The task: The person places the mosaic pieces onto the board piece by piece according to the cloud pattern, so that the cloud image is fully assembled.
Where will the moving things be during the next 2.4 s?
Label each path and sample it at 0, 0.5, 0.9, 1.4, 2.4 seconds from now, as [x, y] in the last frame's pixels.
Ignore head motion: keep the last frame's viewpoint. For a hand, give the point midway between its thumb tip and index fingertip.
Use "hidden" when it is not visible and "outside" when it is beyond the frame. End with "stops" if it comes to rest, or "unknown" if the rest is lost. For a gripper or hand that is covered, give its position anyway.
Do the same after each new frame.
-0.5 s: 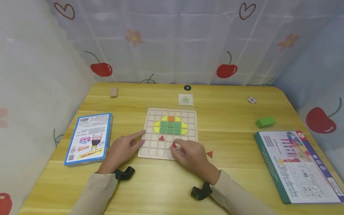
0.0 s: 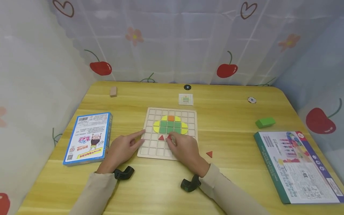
red triangle mosaic piece: [210, 154] [210, 154] [210, 153] [210, 152] [181, 141]
right hand: [169, 138] [177, 137] [207, 150] [210, 153] [184, 142]

